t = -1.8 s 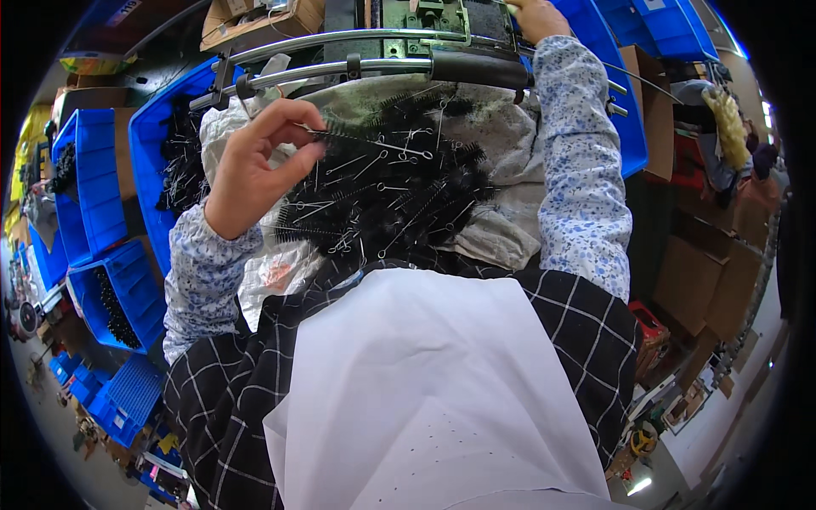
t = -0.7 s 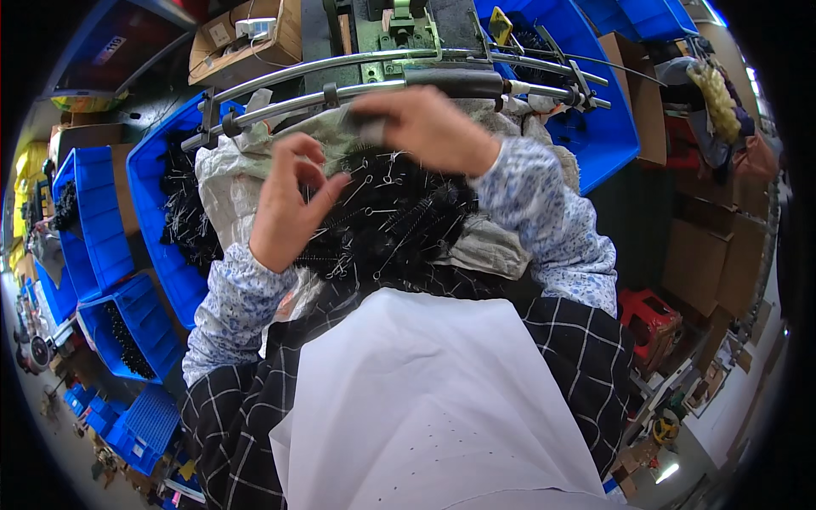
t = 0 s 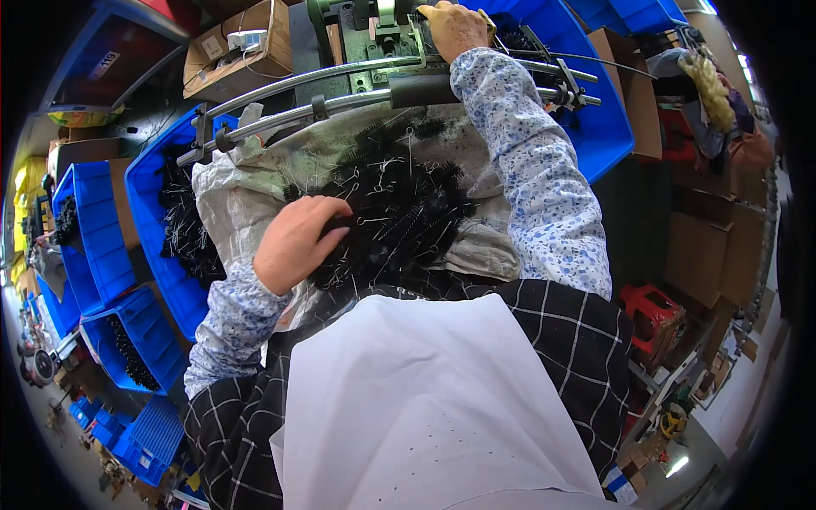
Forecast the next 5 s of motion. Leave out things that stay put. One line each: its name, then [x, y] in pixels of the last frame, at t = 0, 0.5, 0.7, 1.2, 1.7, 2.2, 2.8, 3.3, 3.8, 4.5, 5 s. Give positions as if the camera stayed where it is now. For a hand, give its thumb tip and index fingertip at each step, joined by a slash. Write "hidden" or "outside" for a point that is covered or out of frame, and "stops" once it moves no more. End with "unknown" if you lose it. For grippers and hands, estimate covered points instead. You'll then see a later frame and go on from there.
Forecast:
sliding machine carriage with black grip: [431, 91] [431, 89] [423, 90] [405, 91] [428, 92] [428, 92] [428, 92] [429, 91] [389, 93] [432, 89] [432, 89]
black wire-handled brush: [423, 15] [425, 14] [420, 13] [406, 14] hidden hidden hidden hidden hidden hidden hidden
black wire-handled brush: [339, 222] [275, 199] [284, 188] [298, 167] [336, 150] [383, 65] [419, 20] [425, 12] [388, 17] hidden hidden
black wire-handled brush: hidden hidden hidden hidden hidden hidden hidden [287, 206] [294, 189] [360, 158] [429, 10]
left hand: [340, 233]/[345, 210] [266, 209]/[251, 189] [277, 198]/[262, 178] [280, 188]/[264, 167] [298, 170]/[297, 153] [320, 205]/[317, 163] [314, 255]/[311, 239] [258, 217]/[252, 193] [267, 203]/[262, 180] [324, 181]/[326, 159] [333, 226]/[326, 206]
right hand: [425, 14]/[425, 17] [439, 22]/[446, 6] [437, 29]/[443, 10] [426, 28]/[430, 14] [489, 5]/[489, 1] [392, 68]/[383, 57] [435, 17]/[427, 12] [442, 27]/[447, 13] [421, 23]/[422, 16] [499, 22]/[489, 6] [434, 21]/[432, 8]

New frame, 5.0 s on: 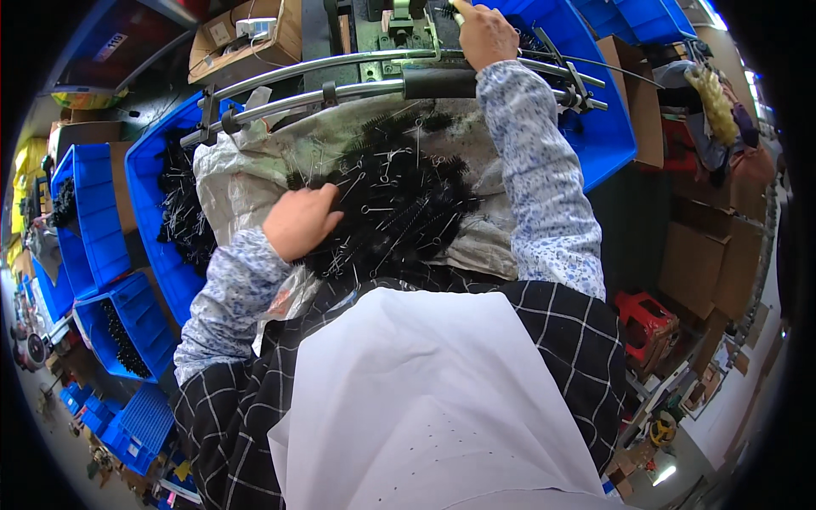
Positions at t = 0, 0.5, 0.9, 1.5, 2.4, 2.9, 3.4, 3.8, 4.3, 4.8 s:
sliding machine carriage with black grip: [449, 83] [449, 83] [440, 84] [418, 84] [452, 84] [452, 84] [452, 84] [446, 85] [388, 87] [451, 84]
black wire-handled brush: [445, 8] [426, 10] [438, 9] [415, 11] hidden hidden hidden hidden hidden hidden
black wire-handled brush: hidden hidden [332, 187] [304, 186] [344, 130] [447, 19] [443, 16] [440, 10] [393, 11] [448, 14]
black wire-handled brush: hidden hidden hidden hidden hidden hidden hidden [325, 180] [331, 173] [301, 144]
left hand: [336, 215]/[330, 194] [331, 203]/[335, 191] [333, 207]/[334, 182] [311, 195]/[313, 171] [341, 156]/[340, 119] [344, 218]/[359, 197] [338, 206]/[345, 195] [306, 173]/[313, 166] [312, 167]/[313, 162] [279, 145]/[287, 134]
right hand: [449, 18]/[447, 6] [435, 13]/[431, 5] [457, 25]/[461, 10] [444, 20]/[443, 13] [366, 129]/[359, 121] [470, 24]/[459, 12] [463, 16]/[456, 9] [463, 19]/[469, 2] [413, 24]/[418, 15] [475, 18]/[477, 7]

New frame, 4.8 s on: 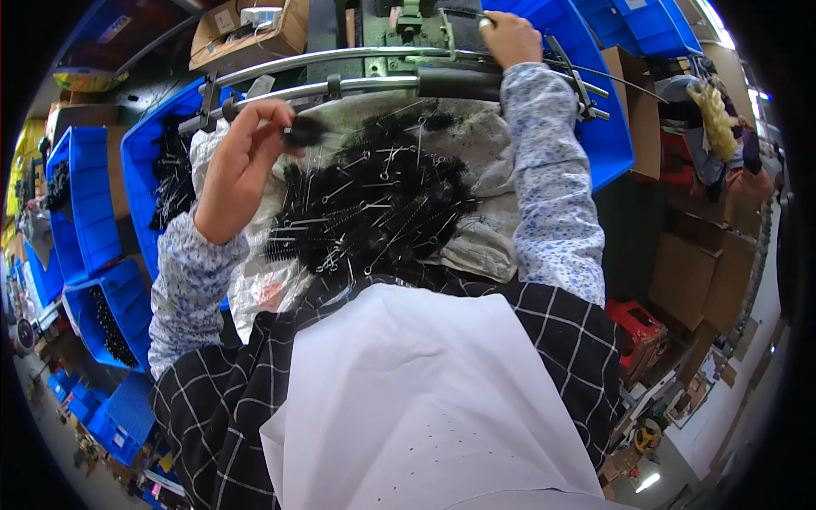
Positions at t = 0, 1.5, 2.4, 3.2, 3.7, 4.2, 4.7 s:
sliding machine carriage with black grip: [464, 83] [464, 83] [394, 84] [462, 84] [462, 84] [462, 84] [433, 83]
black wire-handled brush: [306, 133] [451, 10] [403, 8] hidden hidden hidden hidden
black wire-handled brush: hidden [336, 199] [313, 152] [377, 121] [458, 11] [450, 8] [436, 7]
black wire-handled brush: hidden hidden hidden hidden hidden [341, 186] [308, 144]
left hand: [283, 132]/[292, 120] [328, 213]/[340, 190] [275, 157]/[284, 132] [347, 127]/[347, 105] [338, 226]/[343, 201] [323, 204]/[347, 170] [318, 151]/[319, 134]
right hand: [490, 20]/[493, 10] [458, 14]/[455, 5] [438, 16]/[438, 16] [497, 37]/[494, 24] [475, 22]/[472, 6] [461, 18]/[460, 5] [456, 25]/[463, 8]

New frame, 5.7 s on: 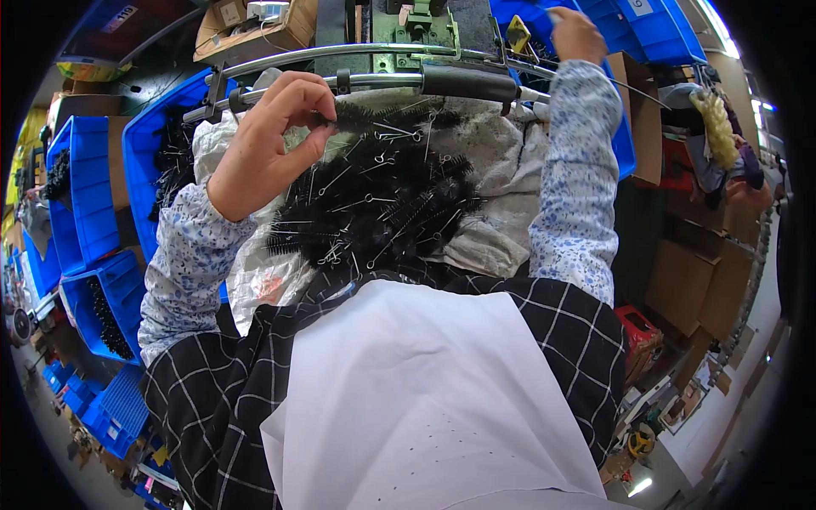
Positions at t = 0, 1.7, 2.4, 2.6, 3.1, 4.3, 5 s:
sliding machine carriage with black grip: [469, 83] [459, 81] [438, 80] [460, 80] [460, 80] [458, 83] [389, 79]
black wire-handled brush: [354, 120] [460, 9] [441, 6] [460, 8] hidden hidden hidden
black wire-handled brush: hidden [299, 165] [295, 130] [307, 121] [385, 86] [459, 7] [417, 1]
black wire-handled brush: hidden hidden hidden hidden hidden [324, 182] [322, 113]
left hand: [324, 130]/[328, 110] [298, 176]/[294, 150] [274, 147]/[275, 124] [277, 137]/[276, 117] [361, 105]/[360, 85] [320, 194]/[335, 165] [315, 134]/[303, 101]
right hand: [539, 19]/[542, 7] [479, 28]/[488, 9] [460, 24]/[467, 10] [488, 18]/[496, 9] [455, 49]/[449, 41] [471, 12]/[471, 7] [442, 13]/[441, 15]

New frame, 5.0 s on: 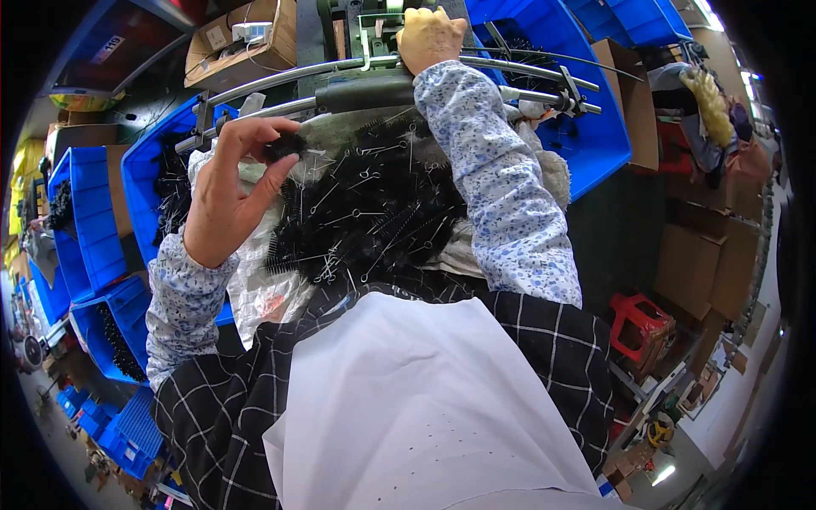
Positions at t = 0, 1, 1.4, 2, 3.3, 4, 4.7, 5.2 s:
sliding machine carriage with black grip: [366, 94] [434, 92] stops
black wire-handled brush: [288, 147] [337, 116] [427, 18] [428, 16] [442, 17] hidden hidden hidden
black wire-handled brush: hidden hidden hidden [282, 222] [270, 152] [309, 153] [423, 20] [431, 16]
black wire-handled brush: hidden hidden hidden hidden hidden hidden [277, 231] [244, 196]
left hand: [285, 165]/[269, 138] [329, 139]/[322, 108] [276, 238]/[280, 211] [277, 234]/[281, 214] [238, 166]/[237, 147] [301, 165]/[292, 151] [272, 239]/[276, 226] [228, 207]/[232, 186]
right hand: [408, 23]/[408, 25] [375, 107]/[366, 86] [445, 25]/[444, 15] [434, 23]/[435, 9] [481, 19]/[482, 13] [329, 159]/[317, 137] [437, 23]/[431, 13] [450, 33]/[460, 11]

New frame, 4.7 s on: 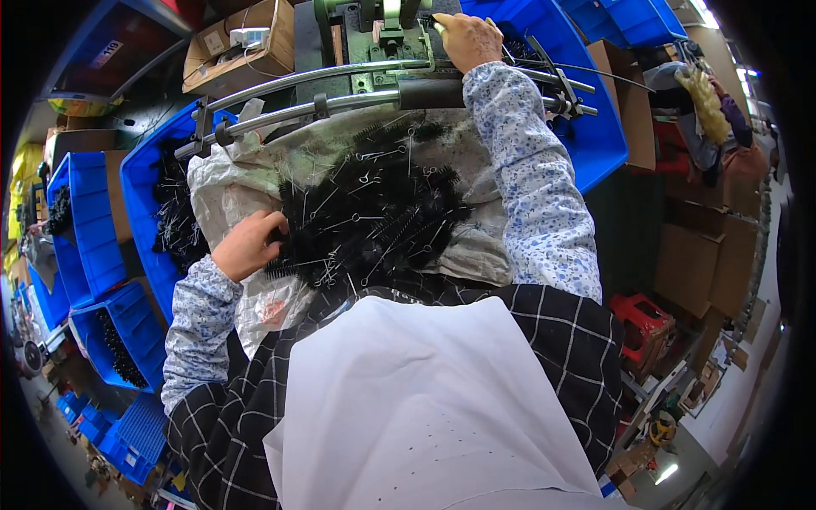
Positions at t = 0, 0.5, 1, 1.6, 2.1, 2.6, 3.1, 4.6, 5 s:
sliding machine carriage with black grip: [442, 94] [441, 95] [371, 97] [438, 94] [438, 94] [438, 94] [438, 94] [375, 97] [442, 91]
black wire-handled brush: [428, 23] [437, 19] [384, 19] [448, 19] hidden hidden hidden hidden hidden
black wire-handled brush: [281, 235] [249, 197] [260, 147] [300, 143] [329, 112] [314, 143] [425, 22] [388, 17] [433, 20]
black wire-handled brush: hidden hidden hidden hidden hidden hidden [286, 252] [264, 167] [255, 163]
left hand: [275, 244]/[280, 230] [232, 209]/[236, 187] [234, 167]/[242, 140] [259, 153]/[261, 135] [305, 140]/[305, 122] [294, 165]/[299, 147] [278, 273]/[284, 231] [257, 186]/[240, 155] [237, 180]/[243, 148]
right hand: [443, 26]/[437, 16] [455, 37]/[465, 15] [410, 29]/[412, 27] [478, 18]/[477, 14] [365, 126]/[353, 107] [331, 160]/[320, 134] [447, 28]/[439, 14] [408, 33]/[416, 23] [461, 28]/[464, 19]

